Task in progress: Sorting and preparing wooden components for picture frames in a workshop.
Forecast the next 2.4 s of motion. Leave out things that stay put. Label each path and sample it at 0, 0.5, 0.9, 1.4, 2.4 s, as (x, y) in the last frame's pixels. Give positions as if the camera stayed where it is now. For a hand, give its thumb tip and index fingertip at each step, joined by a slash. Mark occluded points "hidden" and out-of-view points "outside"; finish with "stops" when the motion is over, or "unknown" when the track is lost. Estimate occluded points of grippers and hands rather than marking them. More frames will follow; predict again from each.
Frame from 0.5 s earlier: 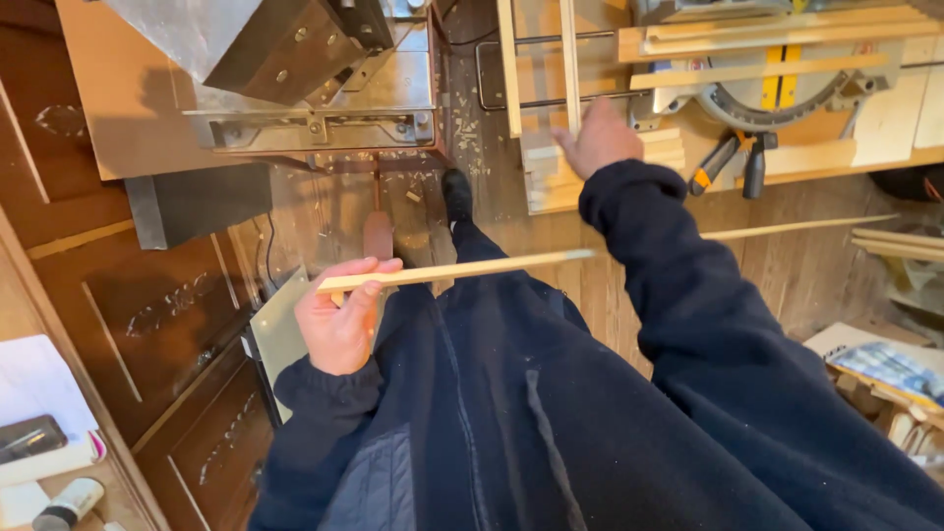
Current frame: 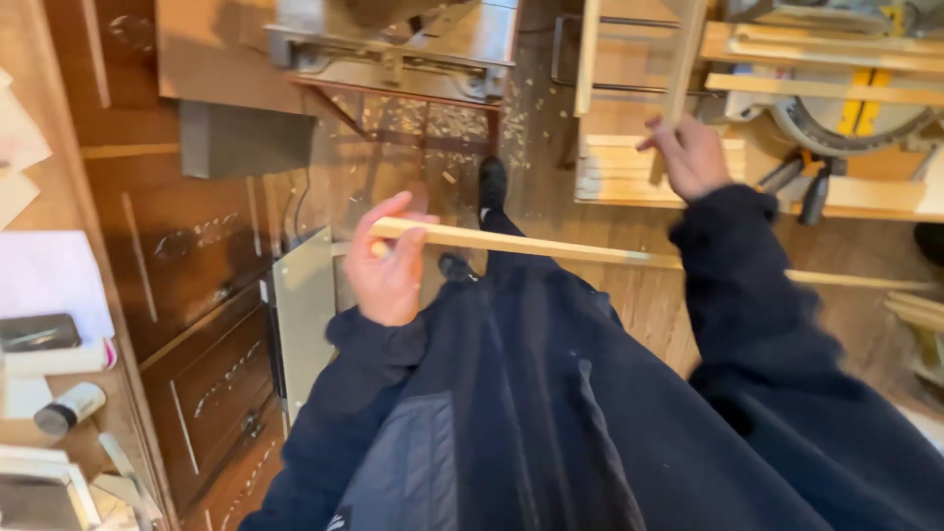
long thin wooden strip: (642, 258) (506, 311) (500, 350) (507, 357) (514, 328)
short wooden frame strip: (683, 66) (485, 270) (473, 316) (474, 336) (489, 312)
left hand: (420, 230)/(404, 198) (407, 283)/(387, 254) (406, 319)/(376, 295) (403, 342)/(373, 322) (373, 352)/(340, 344)
right hand: (657, 134)/(650, 138) (552, 308)/(560, 288) (537, 333)/(545, 317) (534, 343)/(537, 327) (528, 339)/(542, 319)

